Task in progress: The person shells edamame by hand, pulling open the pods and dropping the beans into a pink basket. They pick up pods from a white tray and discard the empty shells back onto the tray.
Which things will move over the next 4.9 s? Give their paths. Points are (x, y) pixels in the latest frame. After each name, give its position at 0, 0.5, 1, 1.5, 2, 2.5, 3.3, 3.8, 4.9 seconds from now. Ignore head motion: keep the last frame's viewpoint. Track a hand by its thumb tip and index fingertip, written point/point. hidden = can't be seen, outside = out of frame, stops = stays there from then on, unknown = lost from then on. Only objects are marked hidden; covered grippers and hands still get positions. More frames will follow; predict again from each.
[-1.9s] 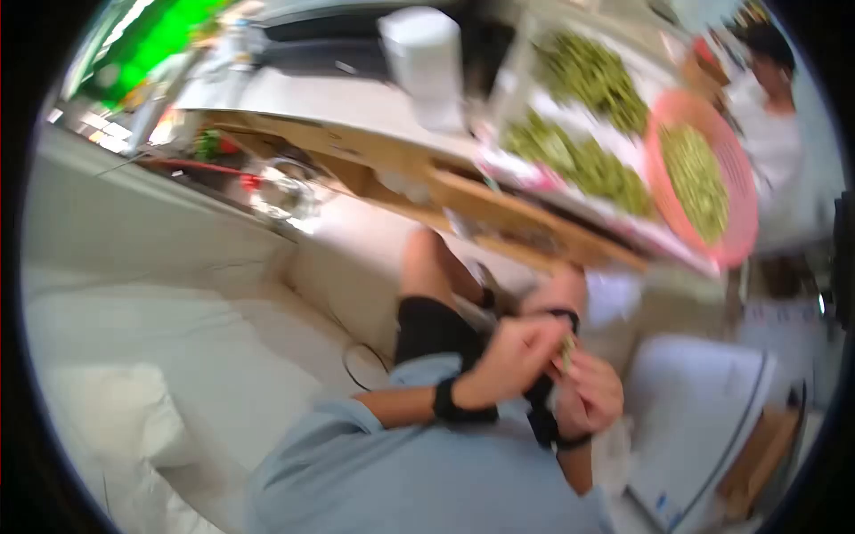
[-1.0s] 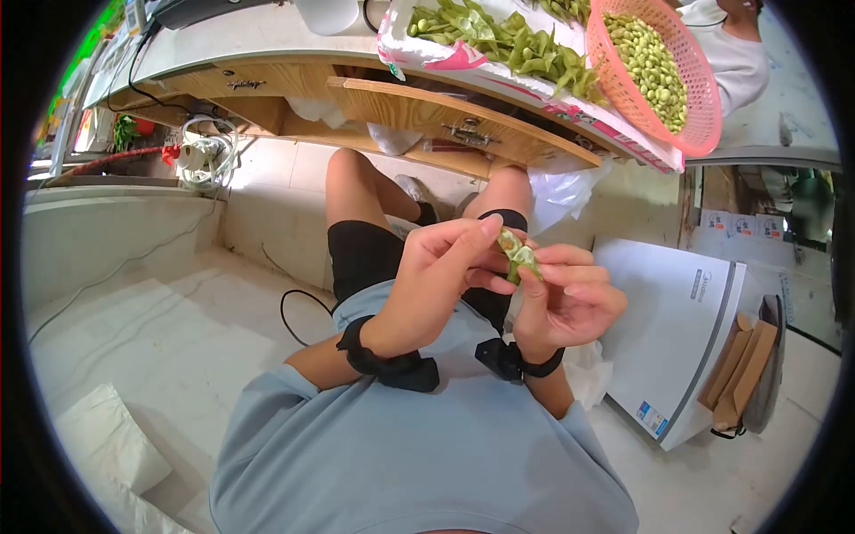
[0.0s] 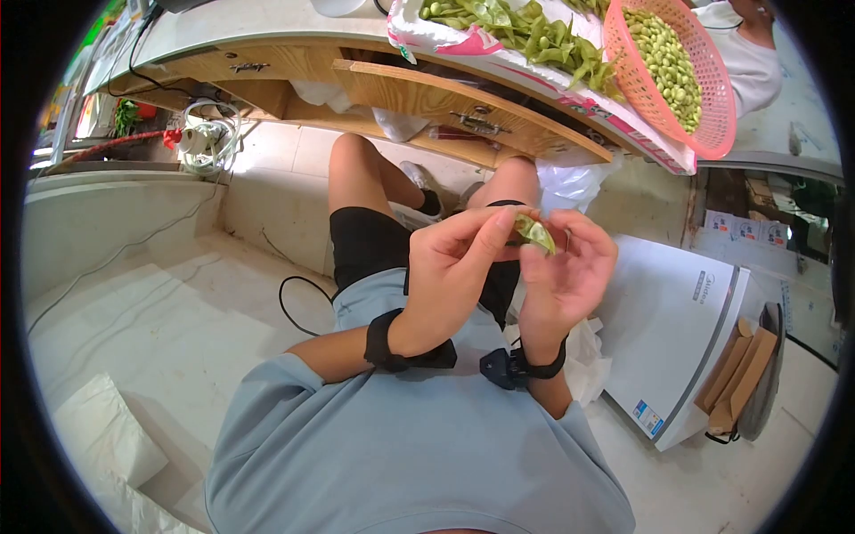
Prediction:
green edamame pod: (534, 232) (543, 217) (514, 206) (519, 206) (520, 202) (526, 196) (528, 211) (527, 217) (520, 212)
left hand: (502, 216)/(526, 207) (525, 240)/(529, 210) (507, 219)/(511, 207) (501, 209)/(510, 202) (501, 205)/(511, 196) (516, 223)/(517, 203) (517, 237)/(524, 207) (507, 235)/(518, 210) (493, 216)/(508, 206)
right hand: (524, 245)/(579, 225) (542, 232)/(569, 217) (527, 220)/(558, 212) (534, 212)/(563, 214) (536, 204)/(565, 207) (531, 212)/(570, 204) (540, 215)/(578, 203) (536, 225)/(582, 225) (517, 214)/(558, 196)

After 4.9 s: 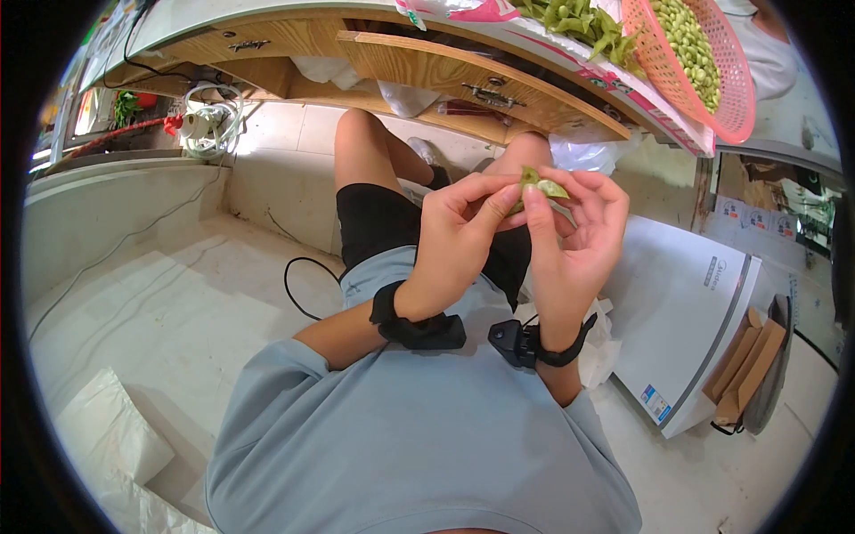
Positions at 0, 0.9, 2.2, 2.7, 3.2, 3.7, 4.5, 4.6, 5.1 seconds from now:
green edamame pod: (541, 187) (530, 196) (548, 192) (555, 189) (559, 188) (585, 192) (561, 201) stops
shelled edamame beans: hidden hidden (530, 192) (527, 194) (527, 190) (516, 191) (513, 208) (513, 211) (511, 222)
left hand: (513, 191)/(528, 181) (506, 192)/(520, 185) (506, 178)/(534, 180) (511, 174)/(542, 183) (513, 170)/(544, 183) (508, 171)/(545, 183) (524, 180)/(551, 196) (524, 180)/(548, 199) (528, 187)/(546, 213)
right hand: (539, 189)/(583, 171) (542, 190)/(545, 181) (564, 189)/(572, 184) (573, 181)/(580, 175) (575, 177)/(581, 171) (599, 185)/(609, 178) (576, 197)/(585, 188) stops

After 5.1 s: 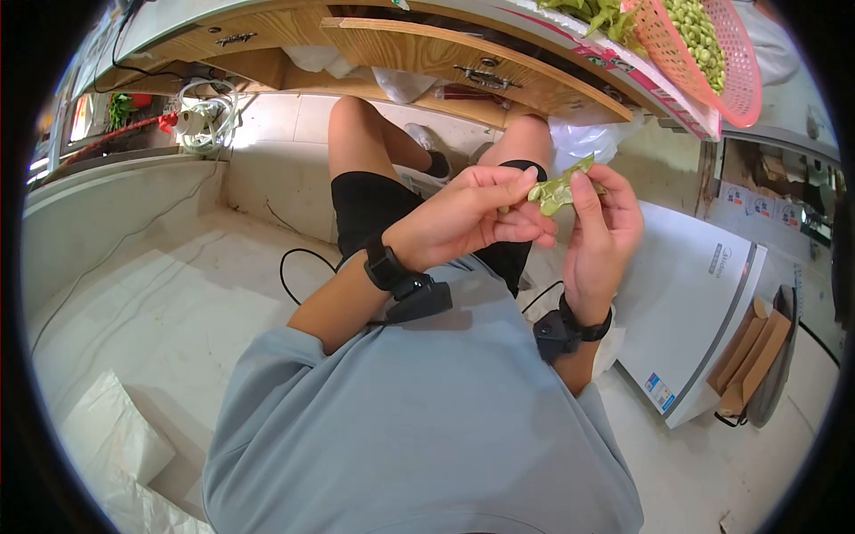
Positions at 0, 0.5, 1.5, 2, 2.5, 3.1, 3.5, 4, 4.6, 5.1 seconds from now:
green edamame pod: (561, 188) (562, 190) (594, 198) (588, 197) (608, 217) (657, 281) (646, 273) (603, 209) outside hidden
shelled edamame beans: (505, 208) (504, 209) (501, 212) (501, 204) (594, 115) hidden hidden hidden hidden hidden
left hand: (523, 171)/(543, 198) (541, 188)/(552, 189) (526, 222)/(537, 171) (525, 214)/(524, 133) (615, 130)/(630, 120) (728, 24)/(734, 32) (724, 10)/(738, 20) outside outside outside
right hand: (580, 178)/(585, 166) (571, 188)/(580, 179) (612, 191)/(623, 179) (605, 193)/(615, 184) (627, 216)/(631, 210) (664, 279)/(669, 274) (654, 273)/(660, 268) (622, 204)/(628, 196) outside outside

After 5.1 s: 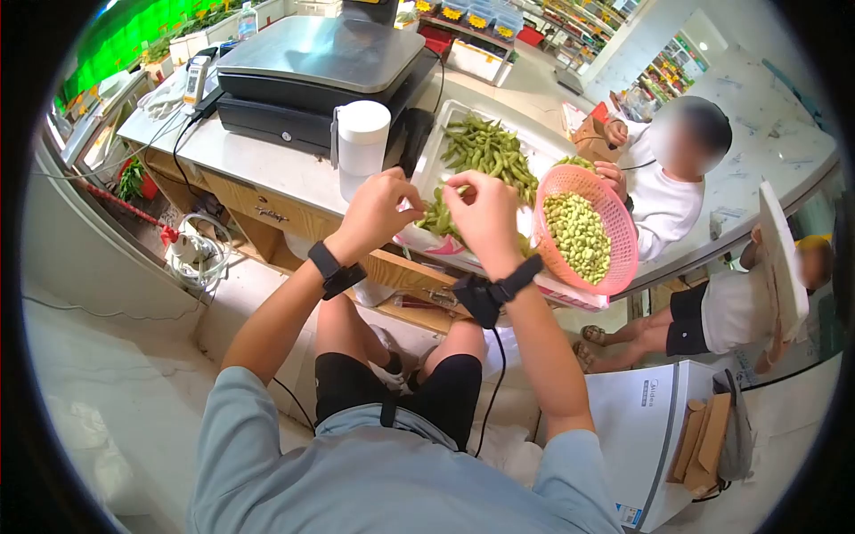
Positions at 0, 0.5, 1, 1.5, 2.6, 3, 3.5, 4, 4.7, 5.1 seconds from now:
green edamame pod: hidden hidden hidden (523, 154) (491, 361) (504, 382) (508, 413) stops
left hand: (416, 208)/(418, 205) (333, 282)/(348, 248) (319, 340)/(325, 318) (342, 331)/(350, 316) (478, 363)/(488, 357) (497, 389)/(505, 374) (499, 411)/(510, 399) (492, 406)/(510, 400) stops
right hand: (452, 188)/(453, 185) (505, 159)/(510, 150) (484, 174)/(495, 164) (525, 162)/(528, 151) (514, 356)/(525, 350) (507, 387)/(534, 377) (520, 420)/(537, 415) (527, 425)/(539, 421) (519, 427)/(526, 426) (509, 421)/(522, 415)

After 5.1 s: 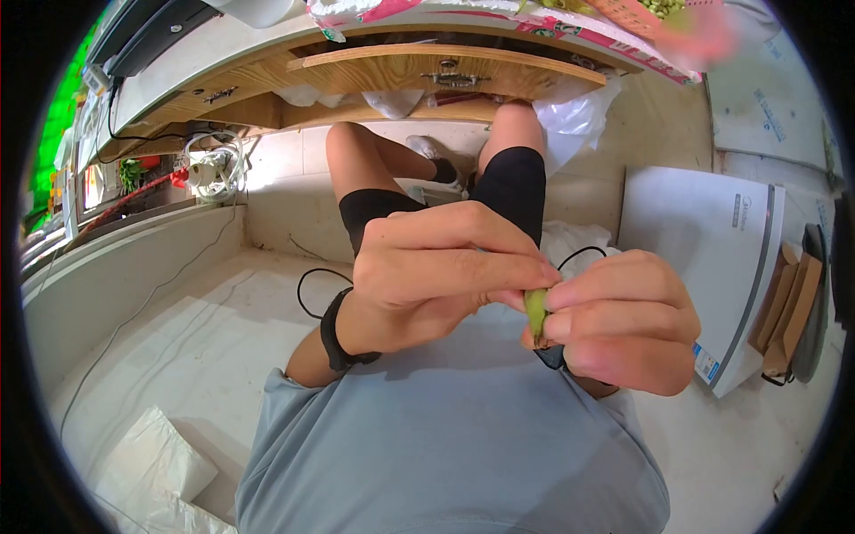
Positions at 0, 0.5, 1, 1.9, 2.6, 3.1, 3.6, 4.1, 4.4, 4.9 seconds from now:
green edamame pod: (536, 310) (540, 293) (513, 246) (448, 162) (419, 154) (444, 159) (455, 141) (458, 142) (472, 138) (488, 185)
left hand: (518, 281)/(540, 271) (527, 277)/(548, 263) (513, 253)/(543, 244) (436, 169)/(465, 139) (406, 170)/(422, 154) (430, 167)/(430, 150) (455, 166)/(442, 125) (453, 159)/(462, 135) (456, 163)/(470, 140) (467, 206)/(492, 188)
right hand: (539, 340)/(568, 336) (526, 295)/(561, 303) (525, 274)/(593, 294) (605, 15)/outside (413, 127)/(427, 48) (445, 112)/(535, 84) (466, 106)/(552, 96) (470, 103)/(547, 101) (480, 104)/(558, 64) (497, 186)/(509, 156)

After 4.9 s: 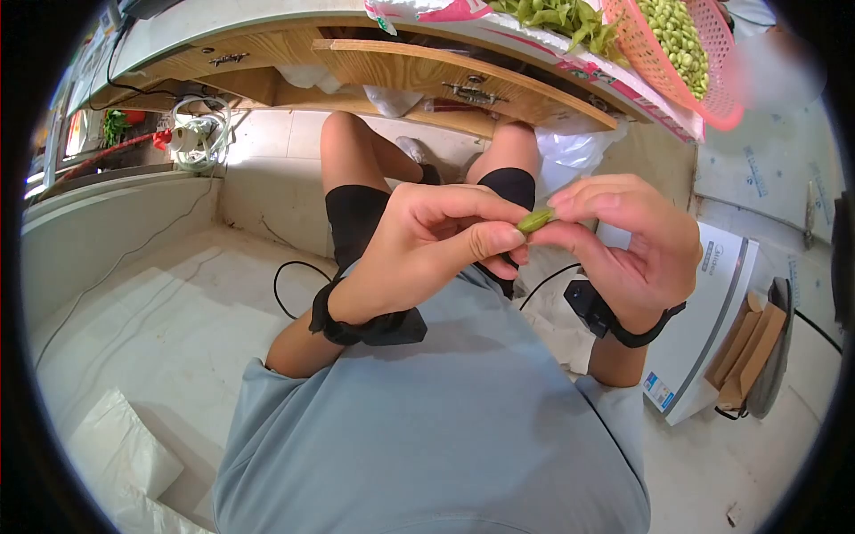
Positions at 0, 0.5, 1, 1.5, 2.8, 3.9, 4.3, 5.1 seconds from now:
green edamame pod: (534, 220) (533, 234) (533, 238) (532, 253) (511, 251) (519, 260) (527, 228) (521, 250)
left hand: (509, 236)/(529, 221) (514, 250)/(530, 234) (515, 232)/(537, 230) (520, 229)/(541, 252) (502, 233)/(510, 242) (518, 236)/(521, 252) (495, 234)/(511, 252) (497, 235)/(511, 266)
right hand: (544, 224)/(568, 202) (549, 229)/(568, 214) (549, 257)/(572, 244) (568, 278)/(609, 291) (530, 263)/(559, 264) (548, 250)/(596, 256) (532, 238)/(582, 222) (538, 259)/(567, 265)

